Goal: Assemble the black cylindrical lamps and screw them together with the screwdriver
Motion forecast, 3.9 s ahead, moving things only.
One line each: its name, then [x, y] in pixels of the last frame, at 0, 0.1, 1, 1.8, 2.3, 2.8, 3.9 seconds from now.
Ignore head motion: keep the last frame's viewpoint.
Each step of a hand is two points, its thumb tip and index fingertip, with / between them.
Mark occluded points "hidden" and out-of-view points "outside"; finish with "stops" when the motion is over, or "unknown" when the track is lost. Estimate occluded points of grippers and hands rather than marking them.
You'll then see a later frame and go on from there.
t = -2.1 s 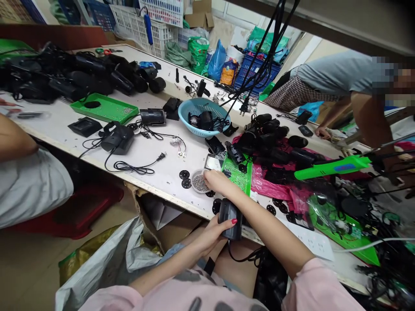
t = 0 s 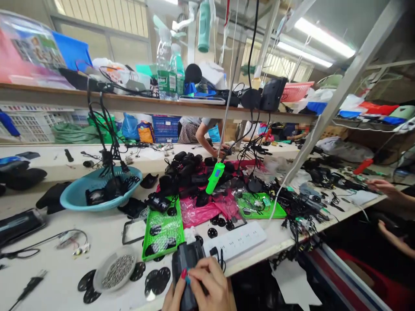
black cylindrical lamp with power cord: [188, 270] [187, 269] [169, 281] [170, 285] [171, 286] [163, 277] [159, 277]
green electric screwdriver: [215, 177] [215, 177] [218, 221] [207, 256] [200, 249] [227, 256] [223, 244]
right hand: [196, 276]/[187, 273] [195, 284]/[183, 272] [208, 223]/[203, 217] [194, 265]/[189, 251] [191, 266]/[183, 255] [242, 252]/[223, 227] [222, 250]/[214, 238]

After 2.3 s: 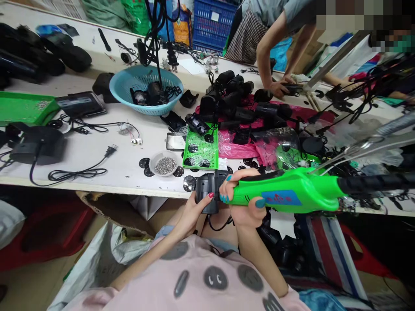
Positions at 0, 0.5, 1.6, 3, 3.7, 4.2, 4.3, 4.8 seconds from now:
black cylindrical lamp with power cord: [207, 193] [201, 185] [198, 184] stops
green electric screwdriver: [282, 192] [305, 209] [295, 193] [293, 195] [295, 199] [305, 224] [307, 222] [320, 230]
left hand: [212, 194]/[209, 189] [212, 198]/[198, 184] [169, 163]/[167, 165] [163, 164]/[169, 163] [167, 167]/[170, 160] [202, 189]/[205, 192] [202, 191]/[206, 193] [210, 195]/[214, 201]
right hand: [257, 200]/[236, 181] [338, 216]/[298, 176] [288, 197]/[271, 180] [284, 196]/[269, 181] [284, 199]/[269, 183] [332, 235]/[290, 193] [329, 235]/[287, 193] [320, 244]/[281, 201]

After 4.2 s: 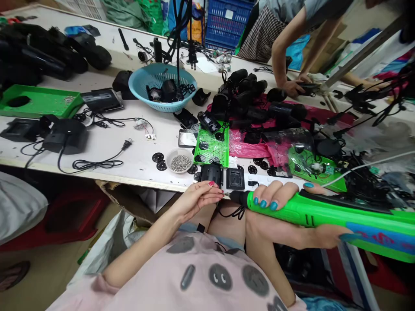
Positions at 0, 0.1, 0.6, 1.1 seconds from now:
green electric screwdriver: [331, 219] [333, 216] [345, 223] [387, 241]
left hand: [215, 184]/[217, 187] [214, 186]/[218, 188] [222, 190]/[226, 196] [216, 183]/[206, 177]
right hand: [360, 232]/[313, 189] [356, 232]/[310, 188] [346, 241]/[303, 197] [401, 250]/[351, 203]

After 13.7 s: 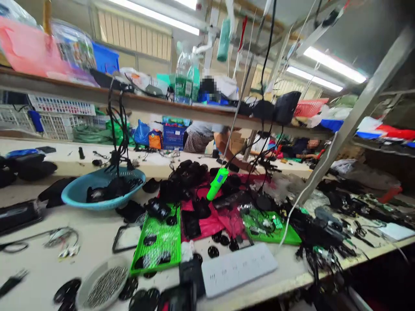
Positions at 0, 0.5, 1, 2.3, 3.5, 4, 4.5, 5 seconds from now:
green electric screwdriver: [217, 183] [217, 183] [217, 183] [217, 183] hidden outside outside outside

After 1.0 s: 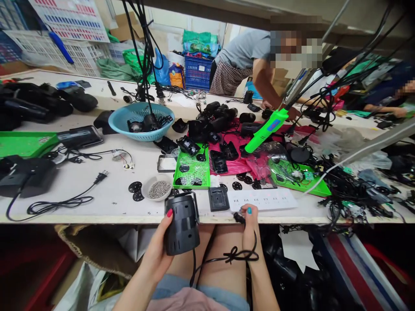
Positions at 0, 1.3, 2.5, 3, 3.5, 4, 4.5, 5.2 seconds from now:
black cylindrical lamp with power cord: [182, 223] [180, 230] [188, 232] [187, 228] [186, 227] [187, 227] [185, 236] [194, 212]
green electric screwdriver: [267, 130] [267, 130] hidden [261, 269] [261, 262] [262, 257] [256, 157] [255, 109]
left hand: [175, 212]/[183, 210] [173, 236]/[179, 220] [196, 246]/[177, 213] [197, 239]/[176, 210] [195, 238]/[177, 209] [194, 239]/[177, 209] [174, 223]/[186, 222] [150, 198]/[152, 194]
right hand: [244, 208]/[240, 211] [257, 164]/[263, 149] unknown

